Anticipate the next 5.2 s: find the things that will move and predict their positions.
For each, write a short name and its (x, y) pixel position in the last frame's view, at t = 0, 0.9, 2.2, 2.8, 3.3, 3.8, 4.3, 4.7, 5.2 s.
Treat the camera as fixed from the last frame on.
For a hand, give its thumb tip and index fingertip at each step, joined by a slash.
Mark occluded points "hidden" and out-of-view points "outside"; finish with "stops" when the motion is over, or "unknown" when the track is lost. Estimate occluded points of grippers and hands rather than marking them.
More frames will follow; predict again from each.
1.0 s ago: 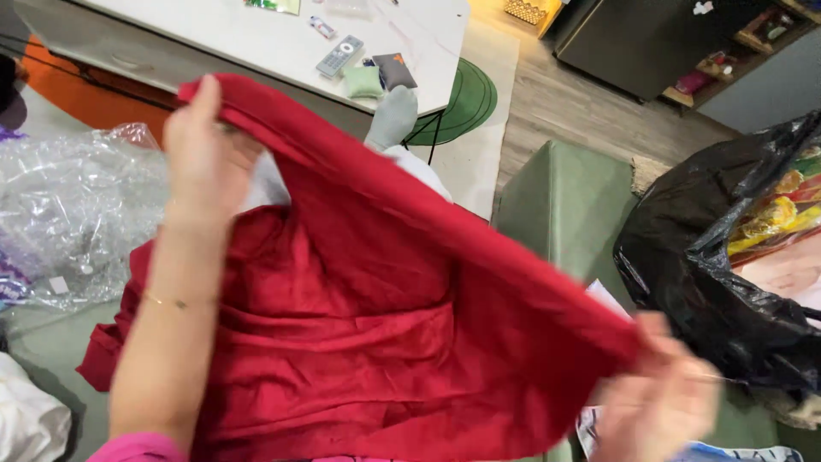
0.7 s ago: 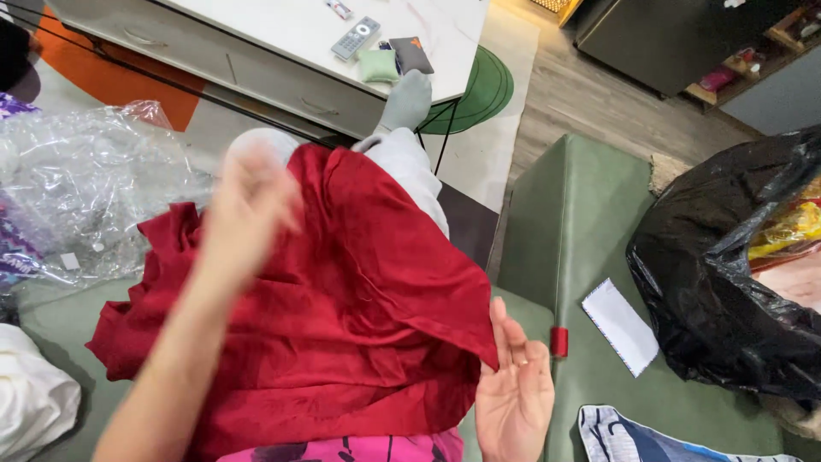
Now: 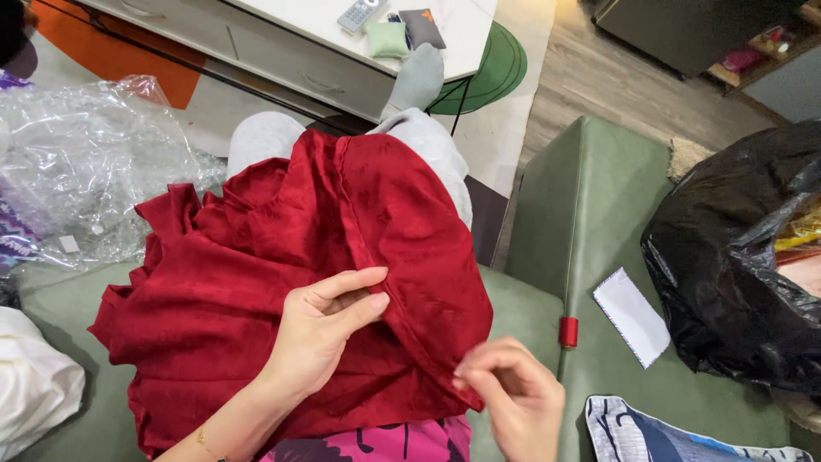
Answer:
left hand: (381, 306)/(380, 273) (398, 333)/(400, 298) (399, 337)/(402, 303) (401, 342)/(402, 305) (398, 332)/(399, 293) (394, 327)/(393, 293) (396, 337)/(395, 302) stops
right hand: (464, 367)/(467, 373) (414, 344)/(412, 328) (417, 343)/(413, 332) (413, 342)/(414, 342) (415, 341)/(414, 329) (414, 340)/(412, 327) (410, 343)/(412, 333) (418, 347)/(411, 342) (413, 352)/(411, 347)

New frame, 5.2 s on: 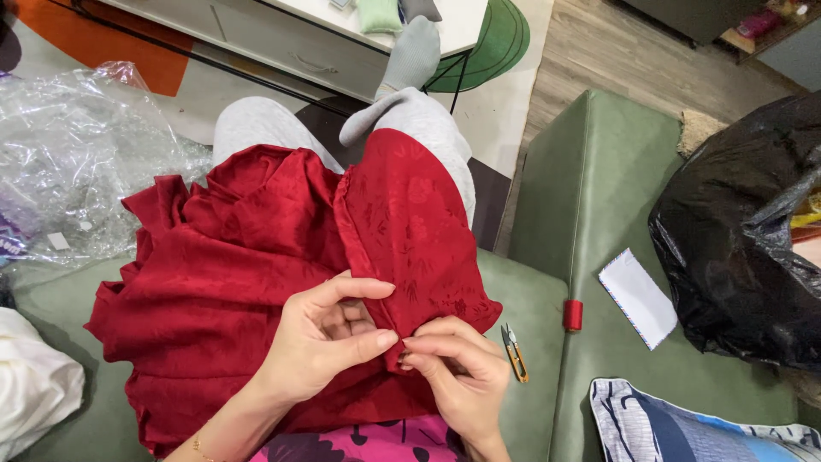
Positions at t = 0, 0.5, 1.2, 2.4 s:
right hand: (408, 351)/(406, 346) (412, 344)/(418, 351) (414, 341)/(406, 326) (413, 343)/(414, 346)

